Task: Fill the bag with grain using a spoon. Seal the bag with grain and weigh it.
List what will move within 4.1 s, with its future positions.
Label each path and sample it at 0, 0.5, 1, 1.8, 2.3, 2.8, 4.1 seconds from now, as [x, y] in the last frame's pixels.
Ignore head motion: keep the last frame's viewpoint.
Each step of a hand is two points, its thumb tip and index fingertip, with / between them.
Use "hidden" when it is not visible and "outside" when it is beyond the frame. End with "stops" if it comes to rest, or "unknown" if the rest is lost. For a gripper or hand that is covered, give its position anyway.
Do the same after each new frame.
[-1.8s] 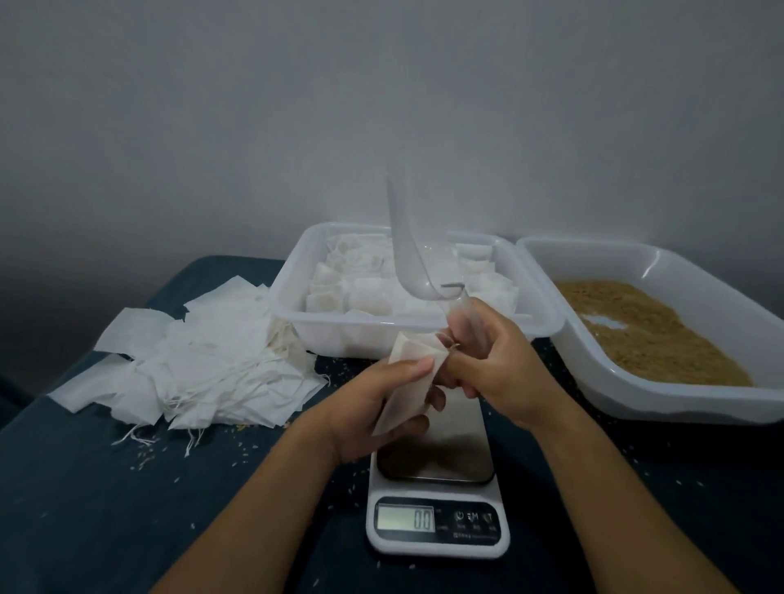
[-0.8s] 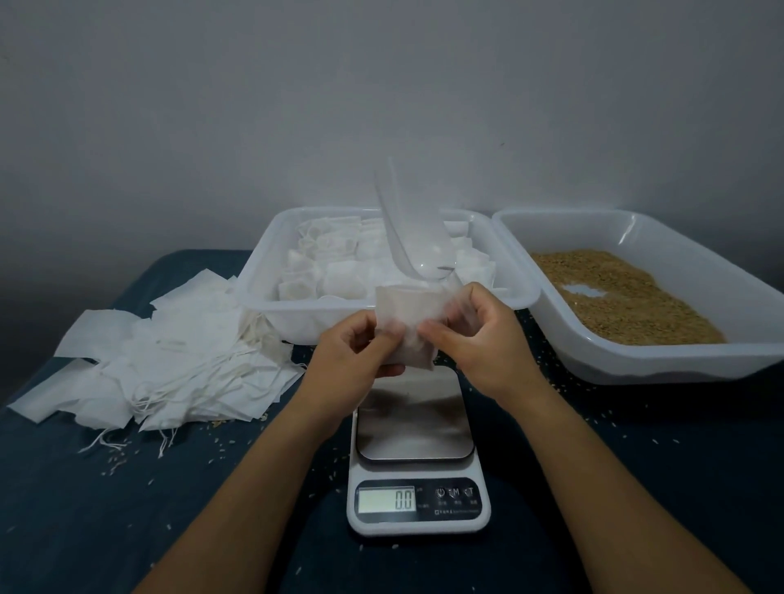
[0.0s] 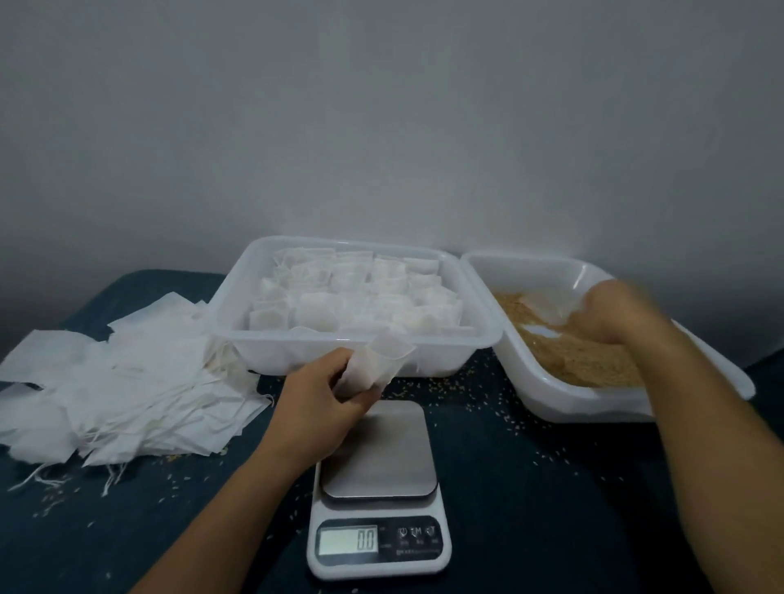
white drawstring filter bag: [374, 364] [373, 367] [364, 364] [341, 353] [343, 356] [345, 356] [366, 351]
clear plastic scoop: [551, 309] [523, 325] [524, 285] [426, 323] [422, 319] [428, 320] [399, 276]
left hand: [380, 386]/[371, 376] [377, 388]/[367, 380] [373, 383]/[365, 375] [350, 368]/[346, 360] [349, 374]/[348, 365] [350, 374]/[347, 366] [379, 382]/[371, 350]
right hand: [571, 317]/[586, 318] [531, 330]/[546, 342] [539, 295]/[545, 321] [483, 338]/[470, 313] [471, 325]/[464, 296] [479, 329]/[473, 306] [411, 350]/[422, 347]

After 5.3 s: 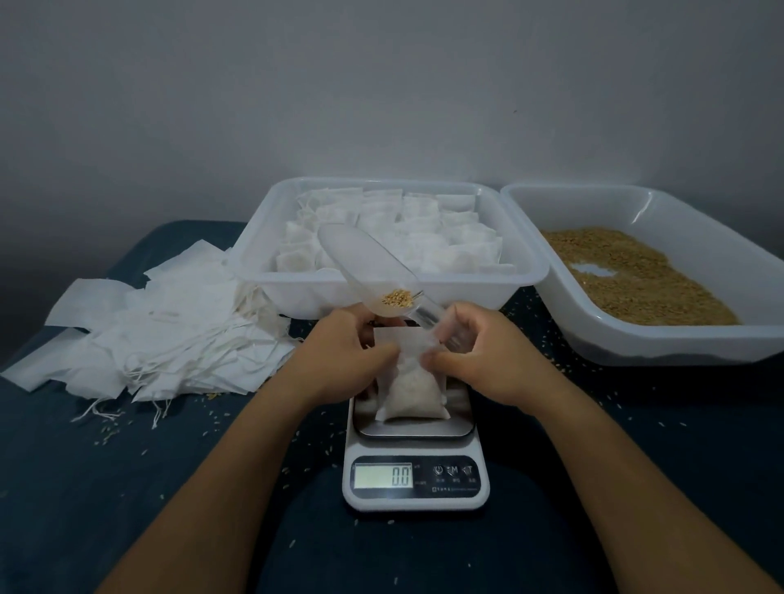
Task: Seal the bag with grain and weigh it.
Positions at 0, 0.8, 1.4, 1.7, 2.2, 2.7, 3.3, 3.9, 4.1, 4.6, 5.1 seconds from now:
white drawstring filter bag: [410, 376] [412, 373] [412, 373] [412, 373] [402, 346] [414, 336] [501, 203] [564, 199] [578, 197] [585, 200] [585, 204]
clear plastic scoop: [383, 279] [434, 243] [464, 218] [562, 203] hidden hidden hidden [594, 272] stops
left hand: [389, 347]/[404, 327] [345, 308]/[347, 301] [365, 311]/[363, 311] [381, 328]/[378, 322] [390, 308]/[383, 289] [407, 300]/[391, 288] [497, 241]/[500, 232] [561, 225]/[554, 212] [571, 220]/[563, 207] [575, 223]/[570, 208] [578, 225]/[571, 211]
right hand: [419, 359]/[437, 343] [454, 294]/[471, 302] [486, 263]/[493, 250] [587, 229]/[605, 250] [578, 277]/[597, 257] [401, 316]/[400, 300] [512, 177]/[509, 179] [589, 188]/[584, 194] [602, 187]/[594, 193] [611, 189]/[602, 191] [604, 199]/[595, 201]

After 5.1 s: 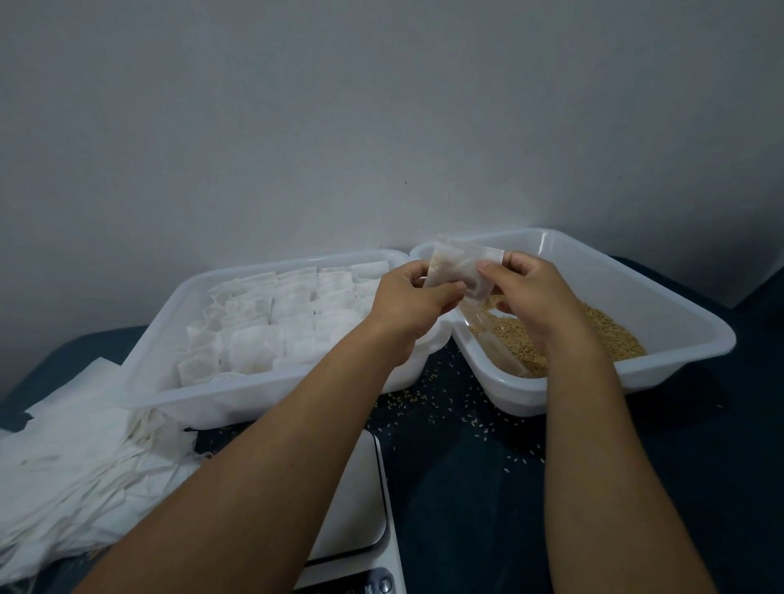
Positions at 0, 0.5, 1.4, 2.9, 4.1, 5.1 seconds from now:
white drawstring filter bag: [464, 268] [459, 268] [304, 369] [320, 426] [334, 471] [334, 471]
left hand: [462, 289]/[455, 276] [458, 292]/[451, 279] [280, 363]/[297, 368] [282, 420]/[279, 442] [251, 426]/[250, 432] [259, 429]/[254, 443]
right hand: [480, 260]/[473, 264] [479, 256]/[478, 269] [317, 352]/[309, 348] [327, 419]/[319, 351] [381, 401]/[377, 409] [348, 414]/[346, 426]

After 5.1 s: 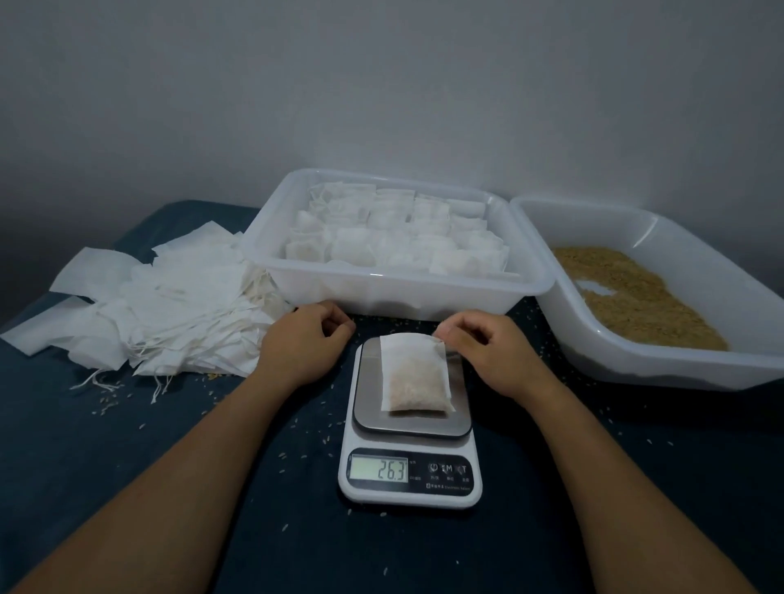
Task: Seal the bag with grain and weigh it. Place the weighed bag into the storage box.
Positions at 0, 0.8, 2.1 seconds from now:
white drawstring filter bag: [415, 374] [415, 349] [297, 237]
right hand: [442, 328]/[437, 337] [437, 309]/[444, 320] [310, 223]/[310, 231]

